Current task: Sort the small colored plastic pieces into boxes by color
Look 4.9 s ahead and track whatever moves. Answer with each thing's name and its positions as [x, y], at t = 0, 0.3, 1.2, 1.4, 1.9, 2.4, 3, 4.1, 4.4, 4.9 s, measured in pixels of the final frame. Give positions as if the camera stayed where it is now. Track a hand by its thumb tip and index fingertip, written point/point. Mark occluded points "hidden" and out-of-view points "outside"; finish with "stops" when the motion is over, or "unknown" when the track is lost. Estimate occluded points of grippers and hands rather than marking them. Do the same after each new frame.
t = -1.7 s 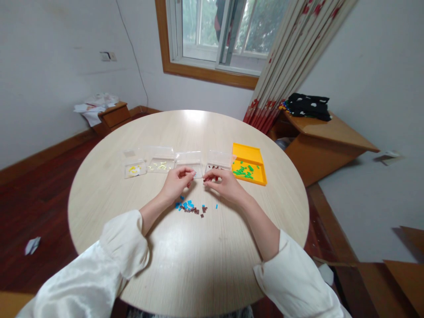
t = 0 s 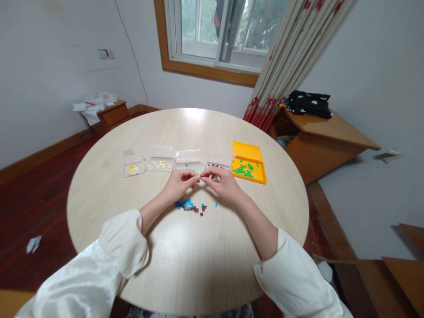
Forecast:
small brown plastic piece: [200, 178] [200, 177] [218, 166] [217, 167] hidden hidden hidden hidden hidden hidden
small brown plastic piece: [205, 207] [205, 207] [205, 207] [205, 207] [204, 207] [204, 207] [204, 207] [202, 179] stops
left hand: [203, 179]/[199, 183] [203, 178]/[200, 185] [199, 208]/[211, 210] [201, 210]/[209, 210] [200, 209]/[207, 210] [200, 209]/[206, 210] [200, 208]/[204, 210] [202, 182]/[199, 184] [204, 182]/[201, 185] [204, 182]/[201, 187]
right hand: [201, 179]/[199, 180] [201, 178]/[199, 180] [218, 167]/[216, 167] [217, 168]/[216, 167] [221, 165]/[217, 163] [219, 166]/[218, 169] [219, 165]/[216, 164] [205, 181]/[203, 180] [203, 183]/[201, 183] [203, 181]/[201, 184]

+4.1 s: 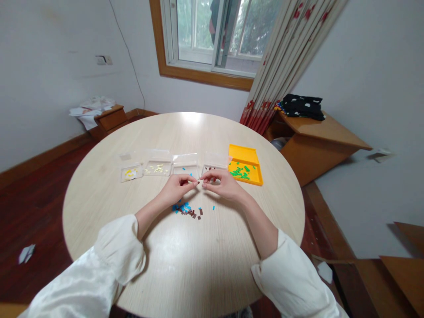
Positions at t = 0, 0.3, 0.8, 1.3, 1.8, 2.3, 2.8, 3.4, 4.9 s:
small brown plastic piece: [199, 182] [199, 184] [199, 184] [200, 183] [199, 182] [209, 172] [219, 168] hidden hidden
small blue plastic piece: [214, 208] [214, 208] [214, 208] [214, 208] [214, 208] [214, 208] [214, 208] [214, 208] [201, 184]
left hand: [199, 184]/[197, 186] [201, 185]/[198, 188] [201, 185]/[198, 190] [201, 185]/[198, 185] [199, 183]/[196, 185] [201, 191]/[202, 194] [198, 208]/[204, 212] [197, 199]/[200, 202] [197, 184]/[196, 184]
right hand: [202, 184]/[200, 182] [200, 186]/[198, 186] [200, 184]/[198, 186] [200, 183]/[198, 188] [199, 184]/[197, 184] [207, 174]/[207, 176] [220, 167]/[217, 169] [211, 202]/[208, 200] [201, 185]/[203, 185]

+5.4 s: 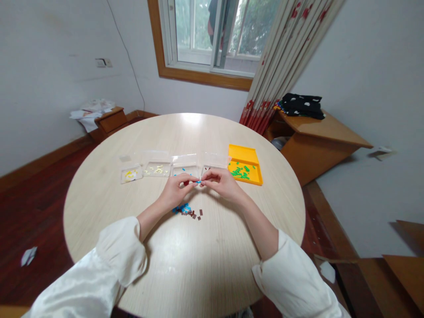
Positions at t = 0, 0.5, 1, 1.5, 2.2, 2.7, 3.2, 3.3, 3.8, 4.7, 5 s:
small blue plastic piece: [199, 183] [200, 182] [199, 182] [199, 181] [201, 178] [200, 181] [199, 181] [199, 180] [197, 182] [179, 172] [180, 174]
small blue plastic piece: [197, 183] [198, 182] [197, 182] [197, 181] [179, 170] [180, 169] [181, 169] [183, 170] hidden hidden hidden
left hand: [197, 183]/[200, 182] [197, 183]/[198, 183] [197, 184]/[199, 184] [197, 183]/[198, 183] [177, 172]/[181, 169] [176, 171]/[181, 169] [177, 171]/[181, 168] [178, 171]/[183, 169] [195, 183]/[197, 182] [179, 173]/[181, 174] [179, 173]/[180, 176]
right hand: [201, 184]/[202, 183] [201, 182]/[204, 182] [201, 182]/[204, 182] [200, 183]/[203, 183] [201, 180]/[198, 179] [198, 181]/[203, 185] [199, 181]/[200, 181] [199, 180]/[200, 180] [196, 182]/[200, 181] [191, 204]/[185, 210] [192, 208]/[185, 211]

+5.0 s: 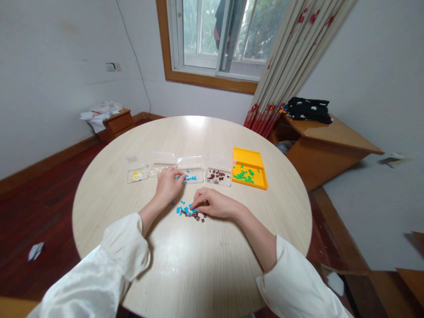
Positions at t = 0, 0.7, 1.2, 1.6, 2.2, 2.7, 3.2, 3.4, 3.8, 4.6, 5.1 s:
small blue plastic piece: hidden [194, 214] [193, 214] [196, 198] [201, 185] [198, 184] [186, 175] [187, 176] [186, 177] hidden hidden
small blue plastic piece: hidden [191, 205] [191, 205] [191, 205] [191, 205] [191, 205] [191, 205] [191, 207] [194, 196] [199, 184] [188, 176]
left hand: [184, 174]/[185, 178] [184, 175]/[184, 179] [184, 175]/[184, 180] [184, 176]/[185, 179] [198, 188]/[203, 186] [196, 185]/[199, 186] [185, 176]/[189, 175] [184, 177]/[188, 175] [183, 178]/[188, 175] [197, 185]/[199, 183] [189, 177]/[190, 177]
right hand: [196, 210]/[189, 213] [197, 211]/[192, 215] [195, 216]/[191, 216] [196, 198]/[194, 200] [200, 188]/[204, 182] [200, 186]/[204, 182] [194, 206]/[190, 203] [194, 207]/[190, 209] [196, 197]/[193, 198] [201, 185]/[202, 186] [196, 193]/[190, 194]

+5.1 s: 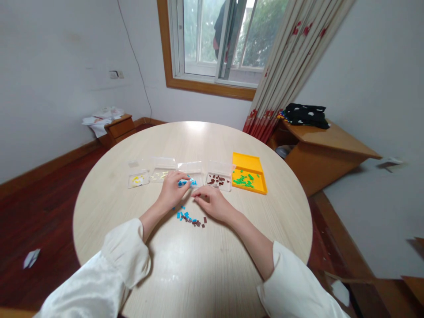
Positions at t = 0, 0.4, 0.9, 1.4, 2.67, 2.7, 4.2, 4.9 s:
small blue plastic piece: [184, 207] [184, 208] [185, 206] [189, 209] [192, 208] [192, 208] [198, 187] [197, 185]
left hand: [189, 182]/[191, 183] [185, 181]/[187, 182] [184, 182]/[187, 184] [185, 183]/[187, 184] [184, 180]/[187, 181] [184, 180]/[187, 181] [199, 188]/[198, 191] [196, 186]/[197, 188]
right hand: [196, 199]/[191, 199] [190, 209]/[182, 212] [190, 209]/[181, 208] [190, 209]/[187, 211] [193, 206]/[191, 211] [193, 206]/[191, 211] [201, 188]/[197, 191] [204, 186]/[200, 186]

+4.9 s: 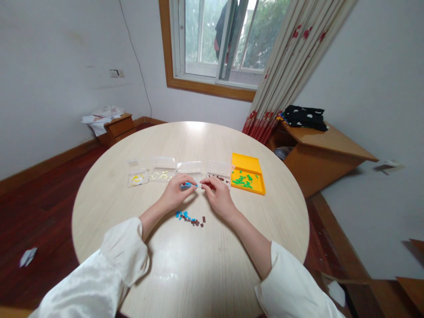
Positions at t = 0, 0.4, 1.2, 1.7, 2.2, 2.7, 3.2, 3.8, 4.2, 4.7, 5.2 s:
small blue plastic piece: [196, 185] [195, 186] [190, 182] [186, 179] [186, 178] hidden hidden hidden hidden hidden hidden
small blue plastic piece: [201, 185] [200, 185] [201, 185] [201, 186] [201, 185] [200, 188] [198, 186] [185, 179] [184, 180] [184, 180] hidden
small blue plastic piece: [185, 214] [185, 214] [185, 214] [185, 214] [185, 214] [185, 214] [185, 214] [185, 214] [186, 215] [189, 204] [197, 188]
left hand: [195, 186]/[196, 188] [194, 186]/[194, 187] [189, 181]/[189, 183] [185, 179]/[186, 181] [184, 179]/[185, 182] [184, 179]/[184, 183] [198, 190]/[197, 189] [184, 180]/[185, 182] [183, 180]/[184, 182] [183, 181]/[185, 182] [192, 185]/[196, 184]
right hand: [203, 186]/[199, 186] [203, 186]/[200, 184] [202, 187]/[202, 183] [201, 187]/[201, 184] [203, 186]/[200, 185] [202, 186]/[201, 184] [199, 187]/[199, 186] [192, 205]/[188, 207] [190, 215]/[182, 219] [193, 203]/[190, 205] [199, 189]/[197, 191]

